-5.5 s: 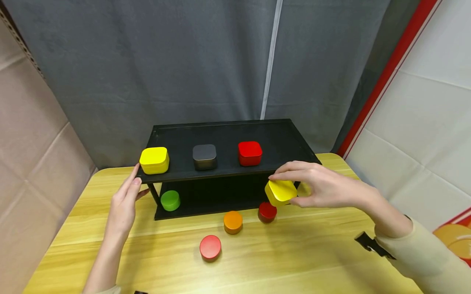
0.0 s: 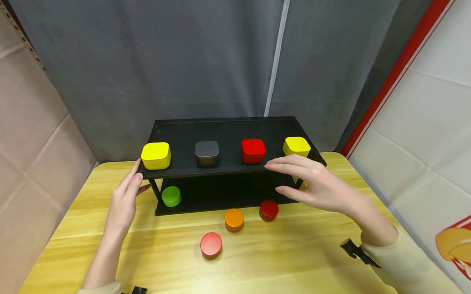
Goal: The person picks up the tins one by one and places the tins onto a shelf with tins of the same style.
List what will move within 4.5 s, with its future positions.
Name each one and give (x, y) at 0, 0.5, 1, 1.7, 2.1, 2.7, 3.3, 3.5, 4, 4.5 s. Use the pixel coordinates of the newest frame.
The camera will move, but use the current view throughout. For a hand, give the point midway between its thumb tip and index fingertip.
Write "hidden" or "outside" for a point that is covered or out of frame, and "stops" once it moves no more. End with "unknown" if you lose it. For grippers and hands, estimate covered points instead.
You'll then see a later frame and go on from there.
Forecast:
light red round tin: (211, 245) (211, 245) (211, 245) (211, 245) (211, 245) (211, 245) (210, 246) (210, 247) (209, 243) (209, 231)
right hand: (274, 182) (256, 194) (234, 210) (216, 227) (211, 235) (205, 245) (204, 250) (204, 250) (203, 247) (203, 234)

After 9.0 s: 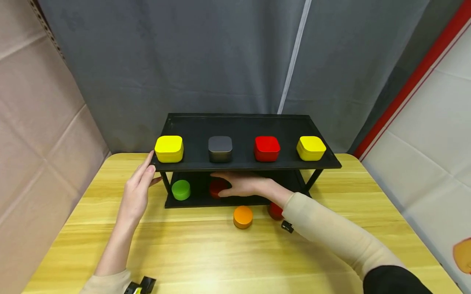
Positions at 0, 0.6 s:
right hand: (214, 187) (224, 188)

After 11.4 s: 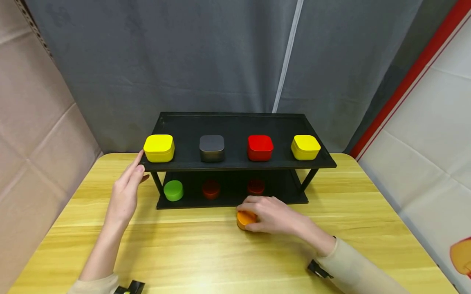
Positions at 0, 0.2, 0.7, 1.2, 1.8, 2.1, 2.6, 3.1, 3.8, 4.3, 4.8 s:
orange round tin: (247, 219) (252, 218) (265, 218) (277, 216) (286, 204) (289, 199) (291, 193) (291, 188) stops
right hand: (240, 222) (246, 221) (258, 221) (271, 218) (283, 204) (286, 199) (288, 192) (288, 188) (287, 187) (287, 185) (281, 186)

